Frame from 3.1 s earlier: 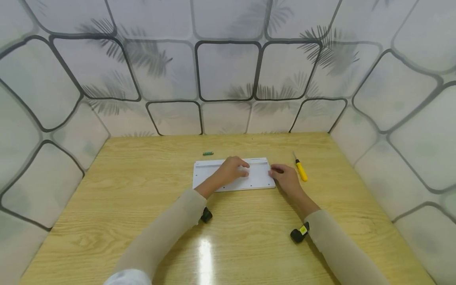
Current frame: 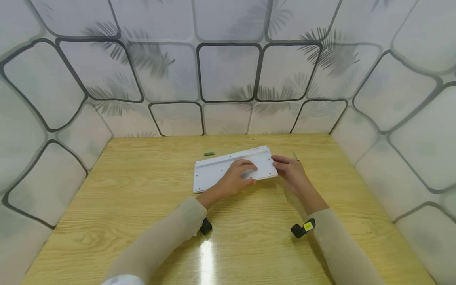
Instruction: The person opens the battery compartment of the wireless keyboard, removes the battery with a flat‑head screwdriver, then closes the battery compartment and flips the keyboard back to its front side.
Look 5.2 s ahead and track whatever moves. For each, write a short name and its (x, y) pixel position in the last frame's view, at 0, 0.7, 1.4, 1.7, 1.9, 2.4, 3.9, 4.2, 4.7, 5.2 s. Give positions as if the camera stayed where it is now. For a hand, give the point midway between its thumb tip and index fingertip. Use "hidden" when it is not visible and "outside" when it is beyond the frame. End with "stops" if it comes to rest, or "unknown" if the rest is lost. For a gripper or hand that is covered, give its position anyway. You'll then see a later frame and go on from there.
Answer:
white wireless keyboard: (234, 169) (233, 162) (233, 153) (237, 147) (241, 143) (236, 142) (202, 155) (194, 156) (185, 158) (185, 159)
left hand: (257, 176) (261, 158) (258, 144) (256, 142) (253, 141) (245, 140) (183, 136) (166, 137) (148, 144) (147, 146)
right hand: (272, 159) (268, 140) (259, 129) (256, 126) (254, 125) (246, 127) (214, 151) (210, 159) (203, 168) (204, 169)

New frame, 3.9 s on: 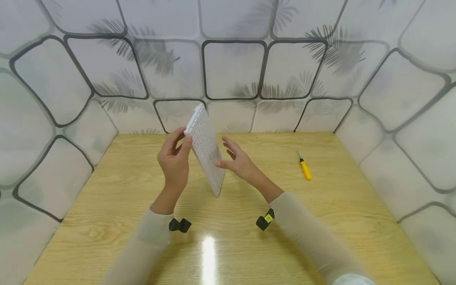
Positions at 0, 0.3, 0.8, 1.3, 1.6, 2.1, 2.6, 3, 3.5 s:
white wireless keyboard: (207, 152) (199, 153) (189, 155) (190, 156) (195, 159) (211, 165) (224, 169) (227, 172) (229, 171)
left hand: (188, 132) (172, 133) (153, 140) (152, 143) (155, 150) (171, 165) (185, 176) (189, 182) (191, 182)
right hand: (218, 149) (214, 157) (206, 166) (208, 167) (213, 167) (228, 168) (240, 169) stops

